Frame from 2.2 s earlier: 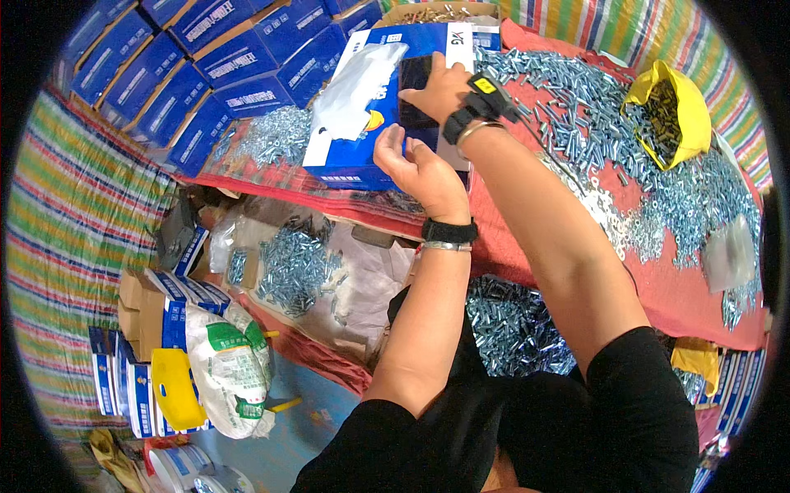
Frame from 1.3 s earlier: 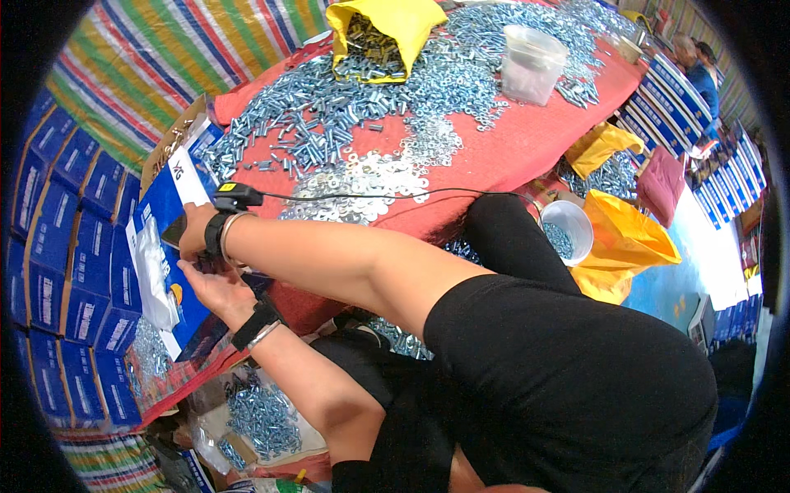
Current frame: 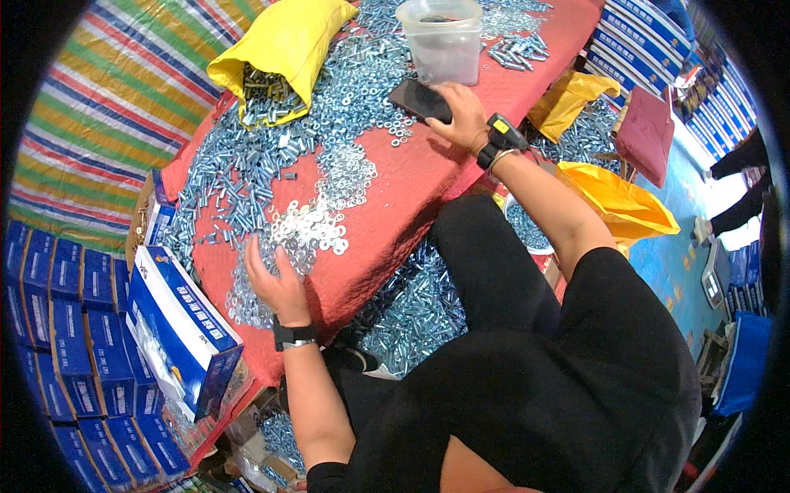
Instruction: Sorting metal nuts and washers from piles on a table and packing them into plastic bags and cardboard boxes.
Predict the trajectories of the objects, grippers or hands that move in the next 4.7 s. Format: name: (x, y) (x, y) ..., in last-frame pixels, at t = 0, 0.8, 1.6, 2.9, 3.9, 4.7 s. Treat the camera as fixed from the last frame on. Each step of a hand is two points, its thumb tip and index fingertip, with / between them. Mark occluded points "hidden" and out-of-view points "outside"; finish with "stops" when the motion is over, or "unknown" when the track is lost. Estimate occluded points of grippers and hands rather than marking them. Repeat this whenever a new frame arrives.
white tub of metal nuts: (531, 224) (531, 224) (534, 218) (524, 204) (553, 199) (553, 199)
left hand: (280, 250)/(255, 236) (318, 253)/(287, 239) (306, 269)/(283, 255) (293, 279)/(274, 267) (354, 227)/(328, 216) (311, 276)/(282, 263)
right hand: (433, 117)/(437, 85) (412, 144)/(416, 139) (558, 236)/(556, 241) (531, 231)/(530, 229) (585, 363)/(582, 353) (576, 367)/(576, 358)

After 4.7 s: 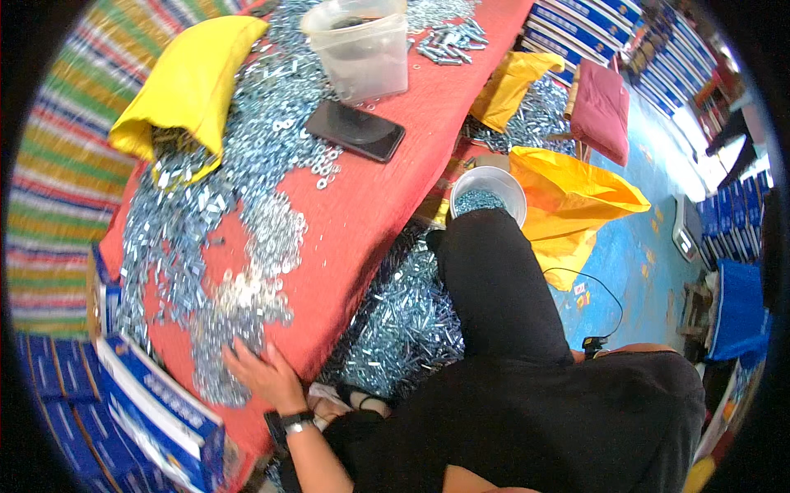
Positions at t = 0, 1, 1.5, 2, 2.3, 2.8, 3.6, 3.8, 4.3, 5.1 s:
left hand: (268, 349)/(235, 343) (276, 305)/(235, 301) (269, 321)/(230, 320) outside (380, 465)/(363, 465) (445, 445)/(440, 442) outside outside (410, 460)/(410, 458) outside
right hand: (562, 361)/(561, 350) (577, 252)/(569, 245) unknown

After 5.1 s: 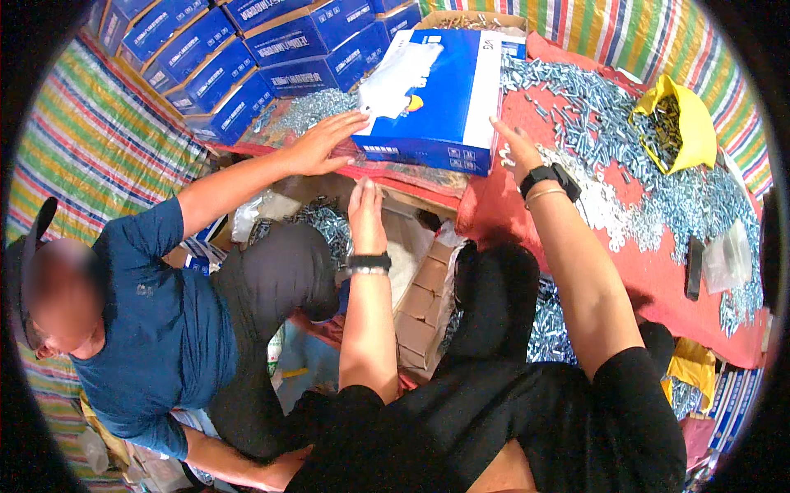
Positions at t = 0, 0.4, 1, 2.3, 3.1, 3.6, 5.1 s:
blue and white box lid: (432, 99) (432, 92) (443, 98) (538, 45) (575, 90) (564, 90) (564, 90)
bunch of clear plastic bags: (397, 80) (397, 80) (406, 78) outside (442, 297) (390, 310) (421, 232)
large brown cardboard tray: hidden hidden hidden (397, 112) (397, 112) (397, 112) (418, 101)
small brown cardboard box: hidden hidden hidden (387, 127) (387, 127) (387, 127) (404, 120)
small brown cardboard box: hidden hidden hidden (346, 115) (346, 115) (346, 115) (365, 116)
small brown cardboard box: hidden hidden hidden (428, 73) (428, 73) (428, 73) (454, 67)
small brown cardboard box: hidden hidden hidden (382, 68) (382, 68) (382, 68) (409, 57)
left hand: (365, 185)/(365, 177) (346, 128)/(357, 127) (376, 113)/(365, 106) outside (369, 245)/(373, 244) (383, 233)/(371, 210) (416, 167)/(399, 156)
right hand: (494, 120)/(516, 128) (478, 124)/(483, 124) (502, 134)/(500, 127) (631, 85)/(615, 75) (601, 131)/(598, 121) (532, 173)/(523, 163) (426, 147)/(430, 140)

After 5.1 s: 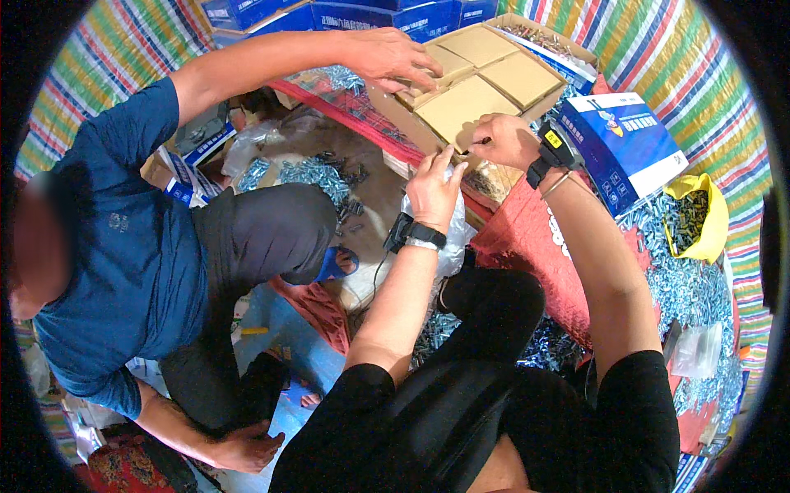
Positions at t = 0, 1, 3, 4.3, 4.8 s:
bunch of clear plastic bags: (447, 234) (378, 163) (422, 236) (441, 247) (438, 254)
large brown cardboard tray: (469, 92) (477, 90) (518, 86) (477, 104) (468, 85)
small brown cardboard box: (465, 111) (488, 99) (518, 109) hidden hidden
small brown cardboard box: (420, 89) (435, 67) (457, 74) hidden hidden
small brown cardboard box: (521, 76) (531, 80) (579, 36) hidden hidden
small brown cardboard box: (476, 47) (486, 45) (512, 13) hidden hidden
left hand: (464, 165)/(451, 147) (469, 121)/(455, 109) (465, 137)/(466, 149) (436, 142)/(453, 179) (475, 140)/(466, 147)
right hand: (480, 148)/(486, 143) (486, 150)/(480, 141) (586, 122)/(566, 107) (534, 112)/(540, 116) (562, 100)/(559, 99)

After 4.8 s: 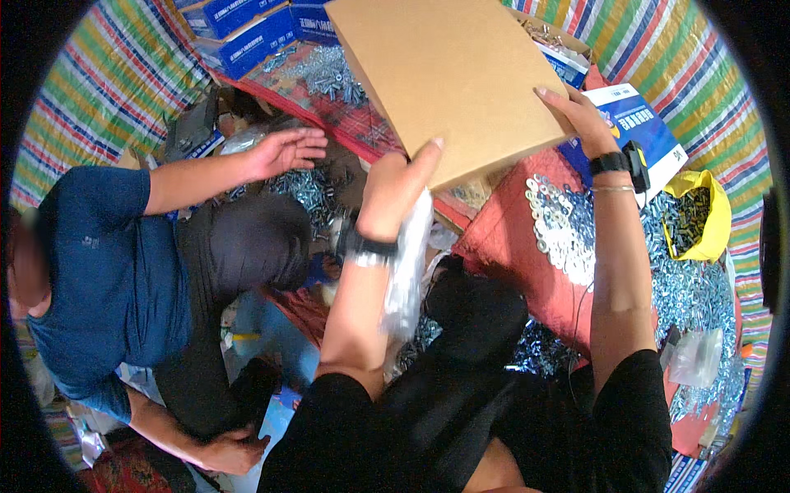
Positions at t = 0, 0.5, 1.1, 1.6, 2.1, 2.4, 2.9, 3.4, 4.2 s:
bunch of clear plastic bags: (407, 269) (434, 253) (441, 247) (524, 270) (620, 237) (578, 305) (483, 275) (574, 237) (598, 280)
large brown cardboard tray: (447, 84) (483, 72) (505, 72) (658, 106) (701, 114) (608, 92) (576, 96) stops
left hand: (443, 147)/(438, 153) (463, 104)/(447, 121) (472, 84)/(459, 98) (599, 148)/(575, 153) (660, 140)/(657, 133) (636, 212)/(634, 223) (400, 188)/(425, 196) (455, 192)/(462, 192) (584, 275)/(592, 246)
right hand: (545, 96)/(544, 95) (584, 75)/(573, 69) (628, 74)/(608, 64) (749, 194)/(737, 167) (729, 177)/(747, 142) (651, 157)/(643, 131) (530, 257)/(526, 217) (617, 248)/(614, 234) (593, 337)/(596, 319)

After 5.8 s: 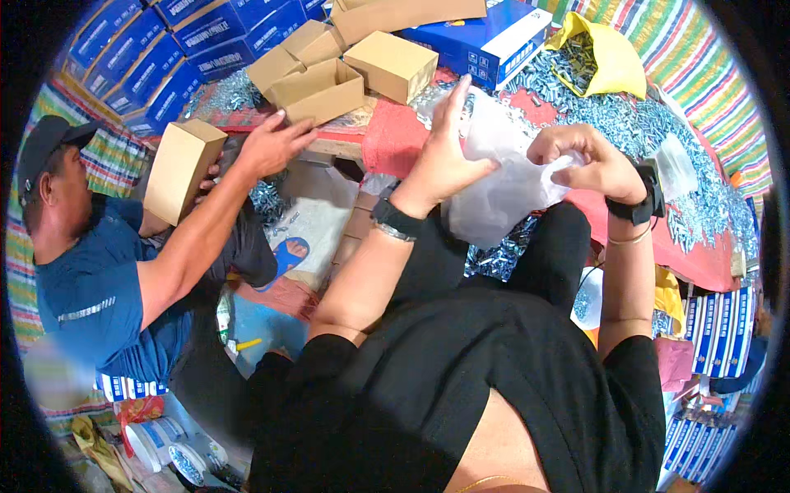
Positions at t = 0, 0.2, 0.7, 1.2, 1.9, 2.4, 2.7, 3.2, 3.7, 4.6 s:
bunch of clear plastic bags: (500, 179) (497, 197) (493, 166) (492, 165) (461, 157) (464, 127) (465, 153) (441, 176) (450, 161) (425, 185)
left hand: (497, 154)/(480, 95) (505, 175)/(518, 130) (499, 122)/(503, 105) (513, 142)/(499, 111) (473, 140)/(474, 143) (456, 131)/(482, 128) (422, 131)/(458, 124) (419, 158)/(443, 149) (449, 150)/(462, 149) (417, 181)/(427, 175)
right hand: (561, 182)/(559, 171) (564, 174)/(549, 162) (543, 100)/(540, 89) (528, 119)/(529, 119) (485, 129)/(493, 114) (484, 157)/(488, 147) (465, 173)/(470, 154) (442, 197)/(452, 182) (458, 180)/(467, 171) (435, 177)/(450, 180)

